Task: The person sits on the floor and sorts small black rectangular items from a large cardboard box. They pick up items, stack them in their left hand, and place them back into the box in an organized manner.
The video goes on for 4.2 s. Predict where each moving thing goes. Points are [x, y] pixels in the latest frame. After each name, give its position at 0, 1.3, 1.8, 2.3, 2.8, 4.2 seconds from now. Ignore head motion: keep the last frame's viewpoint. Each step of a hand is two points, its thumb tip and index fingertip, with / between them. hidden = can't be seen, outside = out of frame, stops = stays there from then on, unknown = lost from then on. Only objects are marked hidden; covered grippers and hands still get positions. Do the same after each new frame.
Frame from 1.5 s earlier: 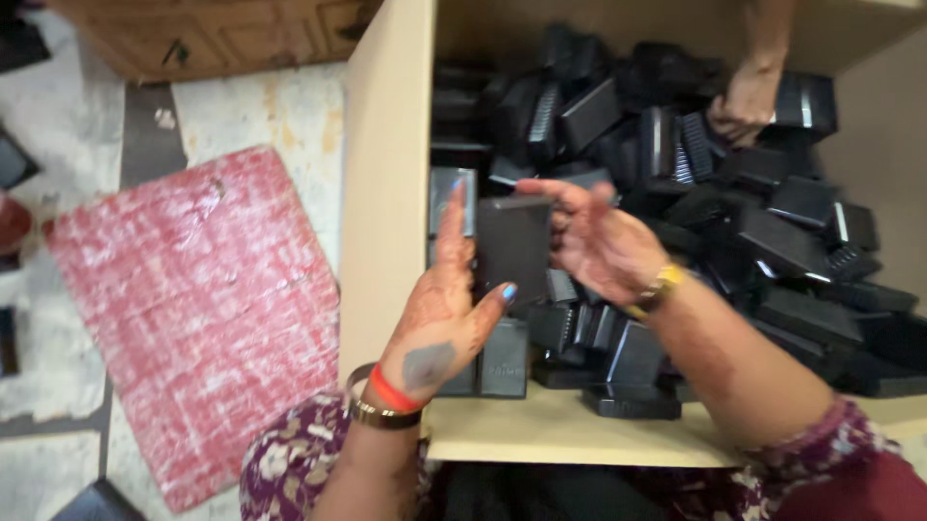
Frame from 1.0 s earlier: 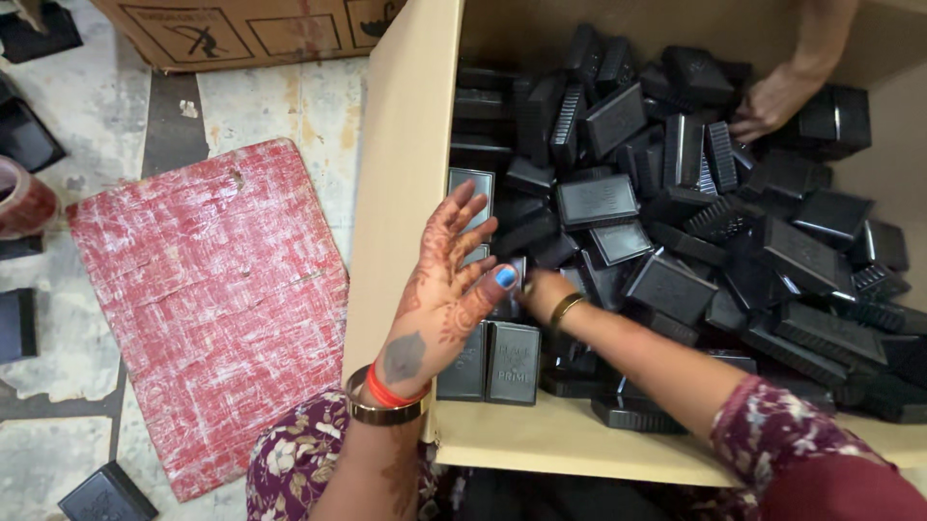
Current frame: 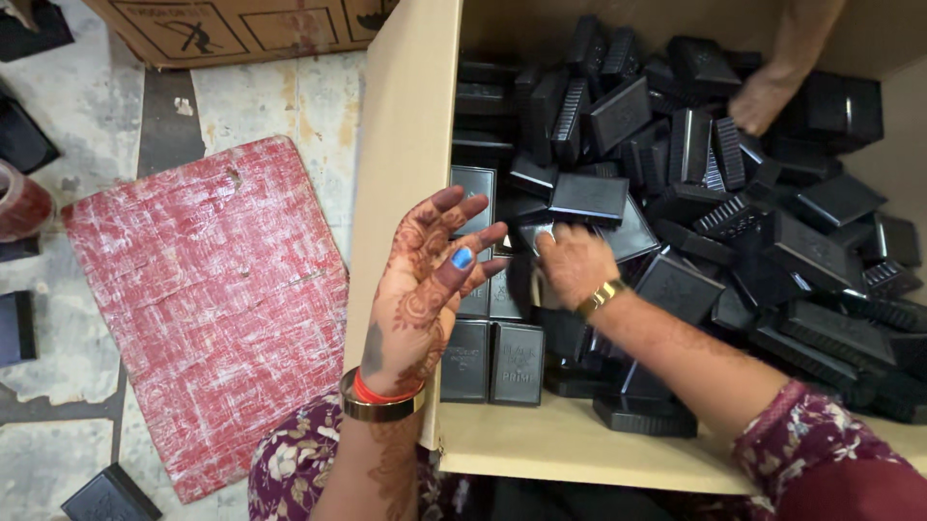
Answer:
black rectangular plastic case: [533, 258] [553, 223] [494, 209] [508, 215] [501, 211] hidden
left hand: [463, 256]/[453, 193] [527, 324]/[528, 254] [525, 269]/[513, 229] [514, 238]/[520, 177] [472, 244]/[465, 242] [560, 127]/[556, 97]
right hand: [533, 268]/[545, 249] [669, 385]/[663, 353] [655, 397]/[651, 380] [662, 397]/[647, 353] [662, 399]/[646, 355] [508, 213]/[513, 201]

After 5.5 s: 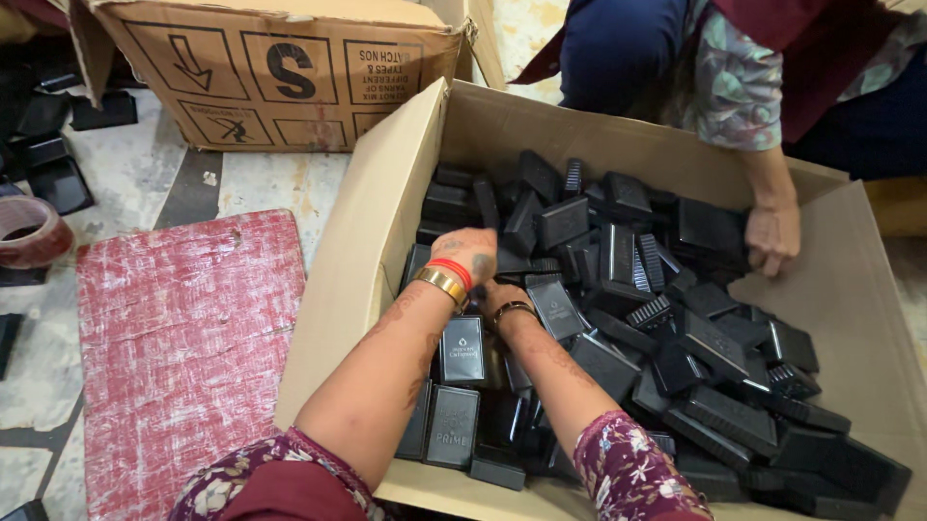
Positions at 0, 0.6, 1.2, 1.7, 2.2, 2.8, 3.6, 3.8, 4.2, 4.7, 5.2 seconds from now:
black rectangular plastic case: hidden hidden hidden hidden [513, 238] [502, 220] [474, 286] stops
left hand: [488, 273]/[486, 256] [455, 309]/[452, 309] [460, 250]/[459, 239] [471, 252]/[480, 228] [479, 255]/[494, 209] [510, 218]/[467, 175] [489, 173]/[426, 143] [490, 177]/[437, 144] [492, 184]/[448, 154] [501, 208]/[466, 158] [502, 205]/[470, 161]
right hand: [475, 298]/[484, 286] [458, 303]/[468, 269] [500, 271]/[506, 229] [513, 251]/[543, 214] [536, 242]/[565, 211] [517, 228]/[514, 215] [471, 263]/[471, 281] [467, 272]/[481, 288] [510, 255]/[509, 249] [540, 275]/[536, 249] [465, 281]/[457, 254]

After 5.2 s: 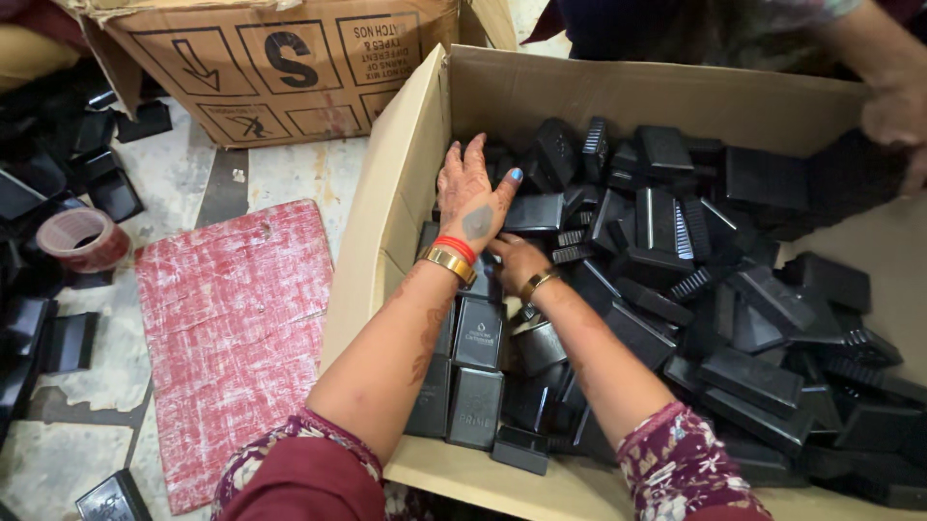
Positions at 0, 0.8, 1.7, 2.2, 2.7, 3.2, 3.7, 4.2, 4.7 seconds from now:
stack of black plastic cases: hidden hidden hidden [566, 240] [619, 213] [548, 262] [522, 227] [501, 218] [414, 254]
left hand: [515, 176]/[478, 132] [505, 288]/[509, 241] [548, 310]/[535, 265] [536, 401]/[545, 384] [544, 394]/[566, 361] [548, 224]/[560, 232] [517, 200]/[517, 203] [514, 190]/[464, 165] [380, 236]/[379, 200]
right hand: [485, 259]/[475, 231] [544, 232]/[565, 212] [615, 258]/[638, 246] [567, 273]/[593, 256] [615, 240]/[646, 223] [580, 271]/[567, 270] [595, 269]/[610, 241] [534, 324]/[535, 286] [579, 318]/[573, 312]

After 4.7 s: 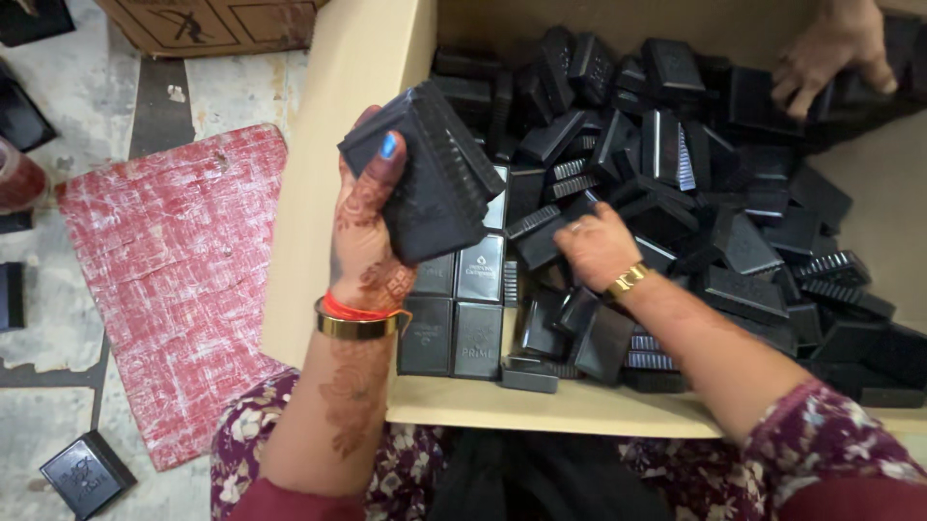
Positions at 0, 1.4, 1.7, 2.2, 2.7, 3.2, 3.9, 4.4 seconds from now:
stack of black plastic cases: [427, 174] [483, 224] [486, 217] [453, 184] [449, 184] [440, 182] [548, 435] [634, 426]
left hand: [393, 150]/[379, 109] [479, 198]/[481, 143] [469, 191]/[474, 142] [424, 156]/[445, 147] [419, 157]/[437, 147] [391, 167]/[409, 156] [495, 368]/[525, 338] outside/[561, 314]
right hand: [574, 250]/[567, 244] [578, 215]/[588, 166] [581, 221]/[576, 182] [520, 287]/[517, 264] [510, 314]/[504, 308] [526, 286]/[523, 290] [685, 488]/[682, 410] outside/[717, 365]

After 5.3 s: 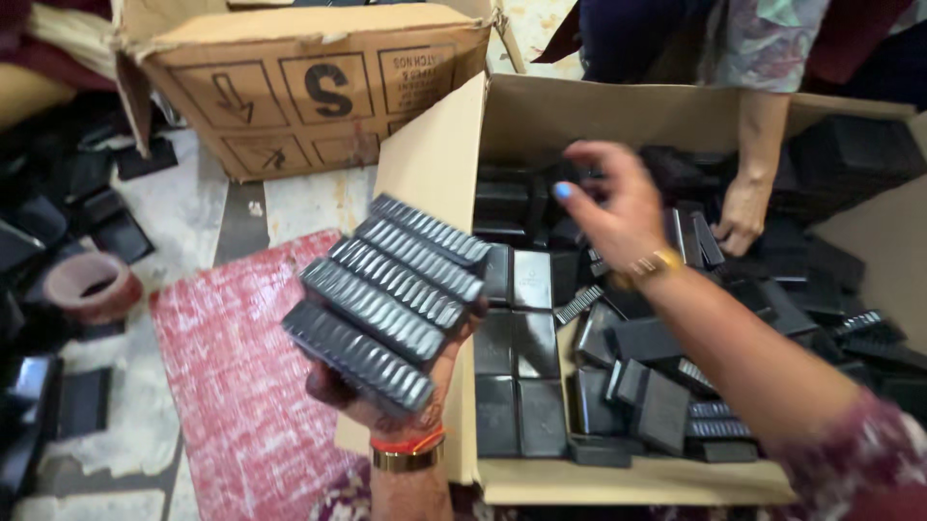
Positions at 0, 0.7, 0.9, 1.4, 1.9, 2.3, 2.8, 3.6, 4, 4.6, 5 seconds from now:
stack of black plastic cases: [391, 297] [398, 348] [388, 348] [393, 333] [386, 347] [388, 353] [389, 351] [389, 337] [391, 350] [392, 340] [389, 358]
left hand: [343, 363]/[381, 254] [417, 358]/[448, 345] [411, 356]/[443, 342] [393, 333]/[419, 314] [408, 361]/[435, 345] [408, 370]/[435, 354] [418, 356]/[449, 344] [400, 339]/[436, 318] [396, 371]/[432, 348] [409, 338]/[434, 316] [414, 361]/[448, 344]
right hand: [564, 197]/[572, 160] [499, 234]/[481, 200] [505, 217]/[480, 198] [685, 262]/[694, 198] [510, 260]/[482, 240] [497, 234]/[481, 205] [523, 237]/[522, 204] [512, 227]/[505, 222] [495, 259]/[497, 254] [483, 247]/[499, 222] [500, 237]/[504, 206]

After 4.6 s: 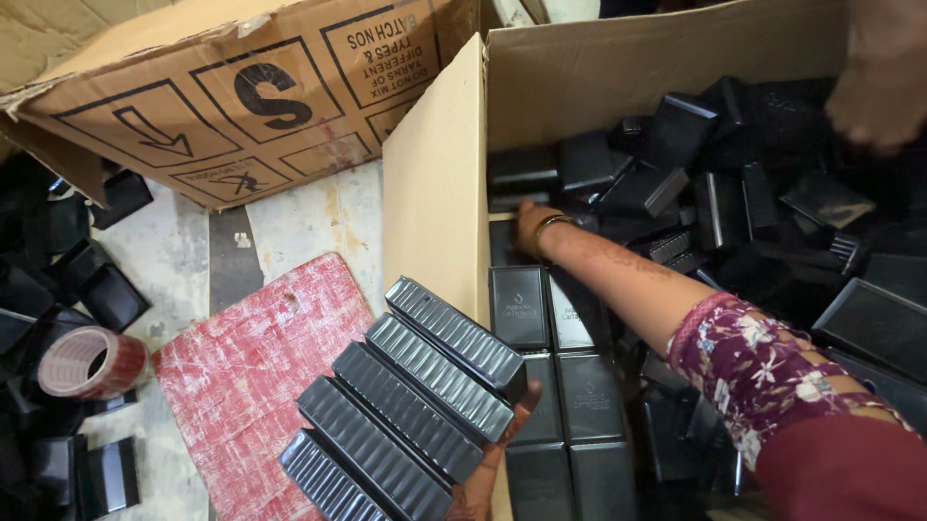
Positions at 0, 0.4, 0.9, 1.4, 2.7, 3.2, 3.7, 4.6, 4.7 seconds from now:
stack of black plastic cases: [408, 402] [414, 402] [467, 407] [553, 267] [514, 230] stops
black embossed plastic case: hidden hidden hidden [399, 449] [419, 422] [410, 417] [417, 416] [426, 414] [427, 414]
left hand: [427, 401]/[455, 364] [443, 404]/[480, 377] [407, 438]/[437, 340] [336, 452]/[396, 322] [365, 429]/[397, 348] [357, 429]/[387, 349] [368, 421]/[394, 344] [380, 416]/[405, 340] [378, 414]/[404, 339]
right hand: [511, 242]/[527, 205] [530, 227]/[530, 185] [538, 234]/[510, 211] [587, 262]/[553, 173] [533, 182]/[531, 174] [541, 205]/[552, 179] [557, 152]/[566, 161] [531, 160]/[545, 170] [535, 162]/[553, 170]

